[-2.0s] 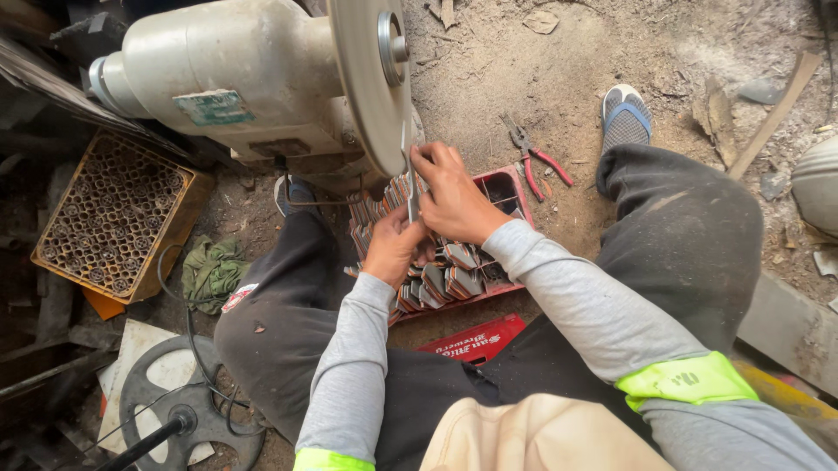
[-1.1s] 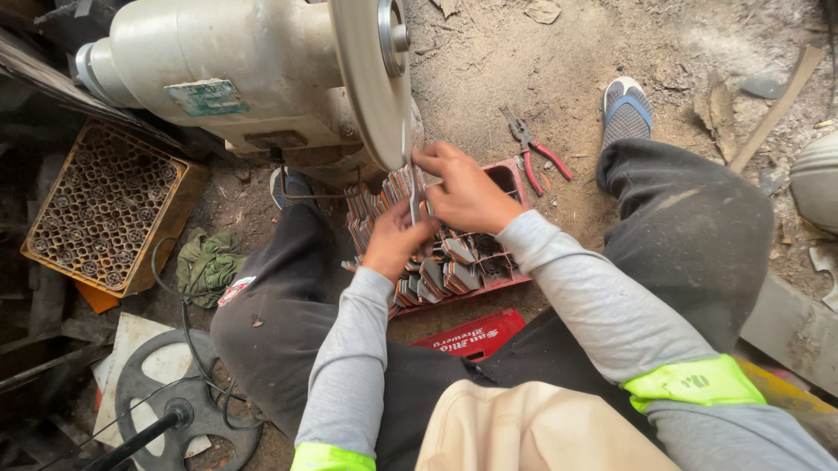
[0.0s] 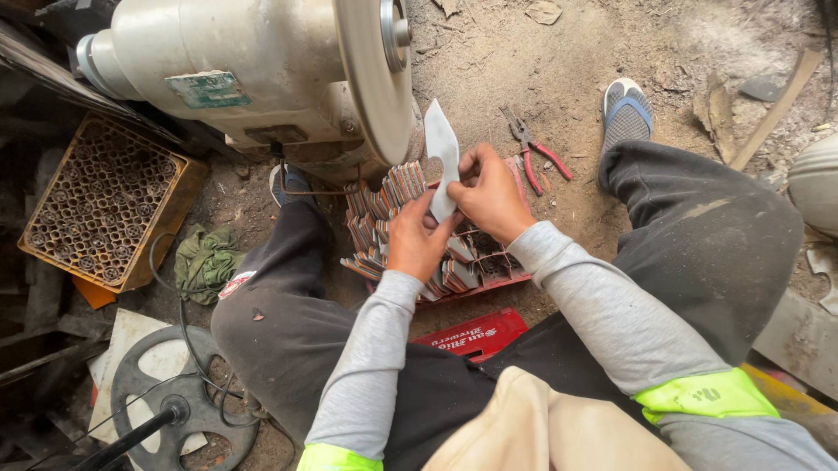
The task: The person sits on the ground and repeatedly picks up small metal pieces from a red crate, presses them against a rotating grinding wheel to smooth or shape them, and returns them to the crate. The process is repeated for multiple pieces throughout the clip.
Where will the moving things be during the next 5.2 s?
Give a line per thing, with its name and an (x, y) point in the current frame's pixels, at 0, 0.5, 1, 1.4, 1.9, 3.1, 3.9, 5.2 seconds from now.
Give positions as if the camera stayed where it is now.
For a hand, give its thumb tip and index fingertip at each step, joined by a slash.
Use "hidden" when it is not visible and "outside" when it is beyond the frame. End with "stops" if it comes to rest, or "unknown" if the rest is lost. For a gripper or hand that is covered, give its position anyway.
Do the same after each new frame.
silver curved metal blade: (445, 157) (406, 119) (417, 179) (453, 194) (507, 248) stops
orange and black curved metal blade: hidden hidden hidden hidden (480, 211) (457, 228) (434, 156) (408, 131)
left hand: (457, 218)/(436, 193) (416, 184)/(420, 166) (424, 244)/(417, 213) (430, 253)/(419, 217) (445, 266)/(427, 230) (447, 256)/(462, 245) (441, 215)/(432, 185) (424, 193)/(427, 185)
right hand: (452, 182)/(462, 168) (423, 157)/(414, 105) (434, 217)/(415, 166) (461, 230)/(439, 202) (510, 239)/(500, 231) (485, 192)/(466, 184) (445, 145)/(437, 106) (428, 148)/(416, 103)

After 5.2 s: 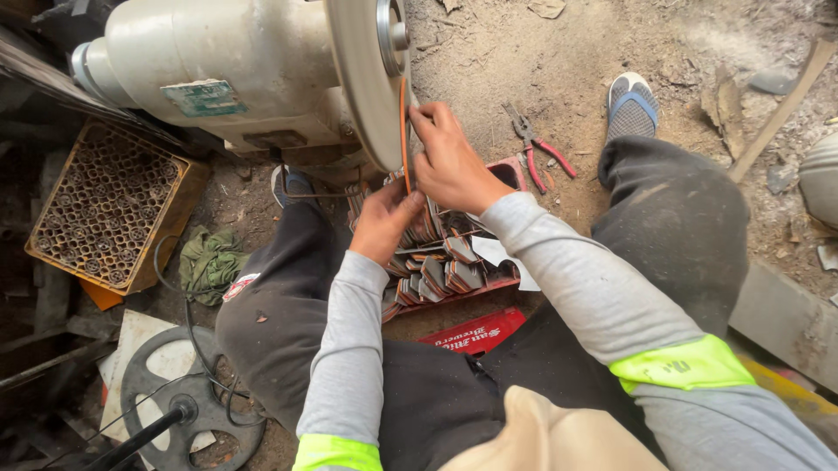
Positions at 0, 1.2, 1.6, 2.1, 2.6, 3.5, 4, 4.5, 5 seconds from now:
orange and black curved metal blade: (405, 136) (404, 126) (404, 151) (434, 180) (405, 121) (447, 218) (461, 228) (456, 174) (404, 129)
left hand: (422, 198)/(426, 189) (417, 181)/(422, 183) (417, 209)/(425, 202) (432, 242)/(411, 208) (412, 175)/(420, 176) (448, 264)/(411, 219) (457, 240)/(448, 216) (456, 233)/(436, 206) (413, 183)/(423, 175)
right hand: (426, 153)/(413, 106) (425, 150)/(414, 99) (426, 181)/(414, 127) (455, 212)/(434, 174) (426, 148)/(415, 92) (483, 208)/(468, 194) (474, 231)/(481, 214) (451, 198)/(452, 175) (431, 160)/(417, 110)

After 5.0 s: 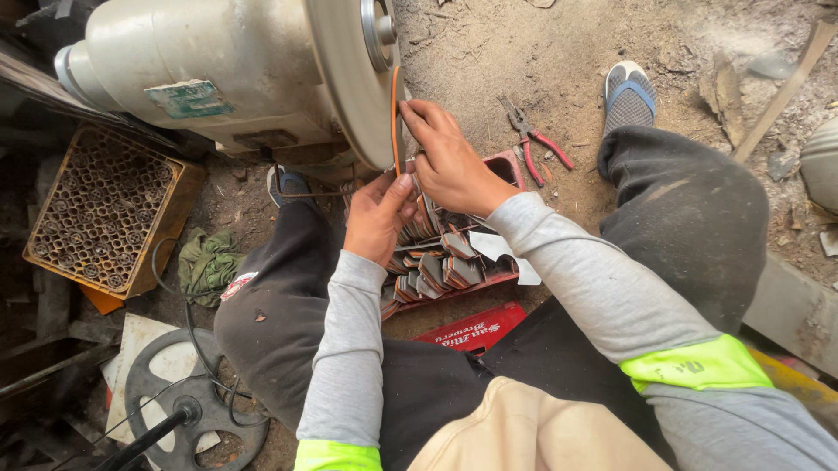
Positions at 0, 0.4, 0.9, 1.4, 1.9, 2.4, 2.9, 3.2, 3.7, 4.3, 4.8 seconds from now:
orange and black curved metal blade: (395, 124) (398, 130) (439, 193) (443, 201) (396, 124) (399, 159) (409, 165) (397, 117) (417, 201) (400, 152) (409, 201)
left hand: (405, 179)/(416, 171) (402, 180)/(415, 181) (458, 250)/(430, 236) (455, 259)/(417, 191) (410, 183)/(418, 171) (415, 220)/(422, 202) (429, 218)/(423, 182) (408, 178)/(413, 169) (439, 256)/(418, 206) (419, 221)/(424, 188) (429, 257)/(383, 209)
right hand: (424, 155)/(407, 104) (419, 163)/(408, 112) (454, 241)/(441, 204) (473, 181)/(467, 173) (421, 148)/(404, 107) (431, 186)/(409, 147) (431, 174)/(413, 138) (420, 144)/(404, 107) (446, 203)/(421, 182) (423, 183)/(404, 140) (453, 210)/(430, 194)

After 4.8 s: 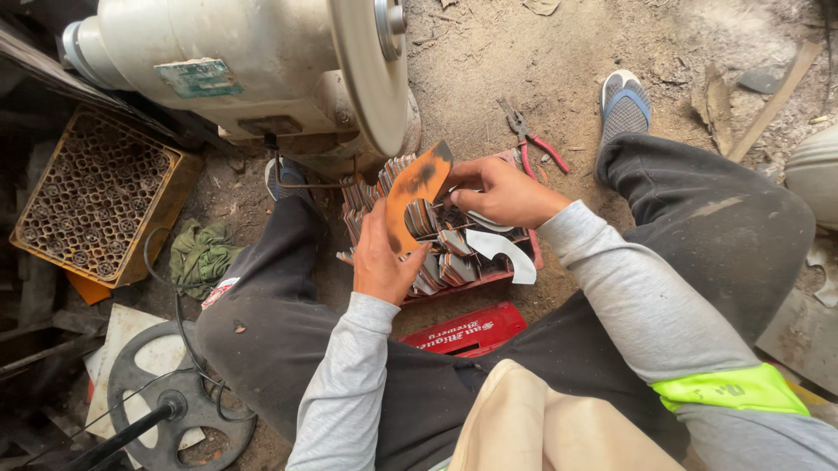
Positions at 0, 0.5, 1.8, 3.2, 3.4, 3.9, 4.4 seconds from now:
orange and black curved metal blade: (410, 190) (443, 172) (417, 193) (431, 162) (426, 134) (405, 109) (440, 202)
left hand: (428, 247)/(384, 197) (423, 228)/(443, 209) (421, 246)/(405, 214) (426, 231)/(409, 193) (432, 201)/(420, 172) (413, 172)/(419, 162) (472, 265)/(450, 236)
right hand: (453, 199)/(431, 184) (463, 147)/(444, 150) (443, 204)/(419, 182) (443, 184)/(426, 167) (437, 159)/(420, 133) (421, 144)/(411, 96) (458, 233)/(446, 203)

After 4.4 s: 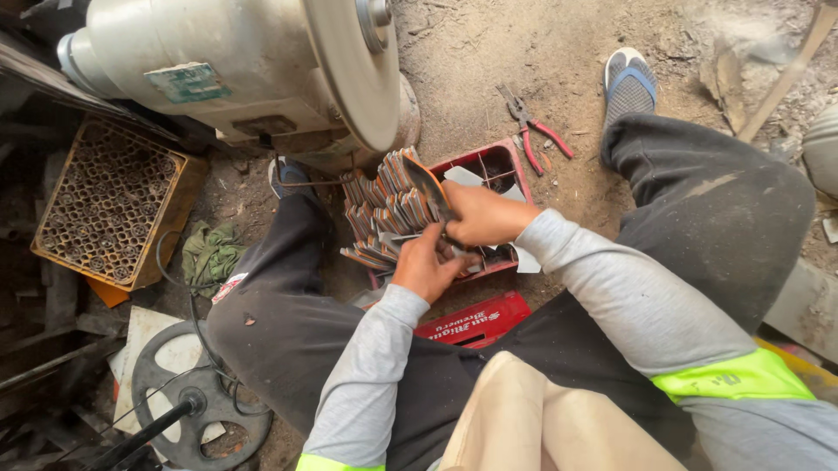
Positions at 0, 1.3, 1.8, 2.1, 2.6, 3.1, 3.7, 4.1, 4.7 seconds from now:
orange and black curved metal blade: (431, 194) (396, 135) (407, 163) (396, 129) (405, 176) (395, 129) (409, 175) (424, 173) (433, 192)
left hand: (467, 256)/(443, 228) (417, 186)/(416, 169) (426, 211)/(402, 181) (417, 181)/(420, 166) (419, 218)/(394, 187) (415, 183)/(417, 164) (404, 226)/(381, 186) (409, 225)/(386, 178) (416, 231)/(402, 182)
right hand: (450, 225)/(437, 195) (426, 152)/(395, 108) (437, 169)/(404, 144) (418, 147)/(396, 107) (451, 184)/(417, 170) (413, 146)/(394, 108) (466, 163)/(436, 162) (468, 142)/(437, 143) (451, 170)/(438, 165)

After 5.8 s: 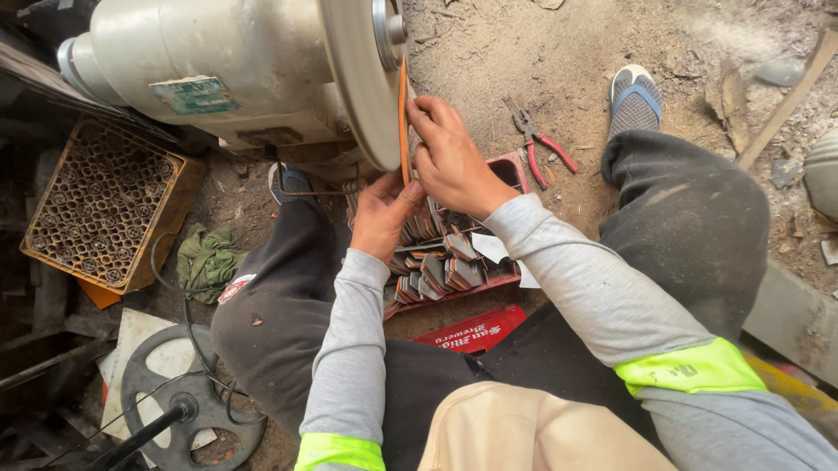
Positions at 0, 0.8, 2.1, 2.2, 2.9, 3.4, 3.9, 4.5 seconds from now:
orange and black curved metal blade: (403, 120) (440, 206) (510, 261) stops
gray curved metal blade: hidden hidden (478, 206) (479, 204) (468, 257) (449, 192) (407, 128) (434, 193)
left hand: (420, 188)/(423, 169) (416, 259)/(410, 223) (447, 272)/(431, 235) (448, 274)/(431, 235) (464, 268)/(459, 253) (452, 249)/(451, 221) (419, 190)/(425, 179) (428, 244)/(405, 208)
right hand: (423, 148)/(410, 103) (465, 232)/(444, 204) (507, 223)/(504, 216) (507, 228)/(502, 217) (514, 246)/(499, 239) (462, 191)/(459, 147) (428, 161)/(414, 105) (461, 219)/(434, 180)

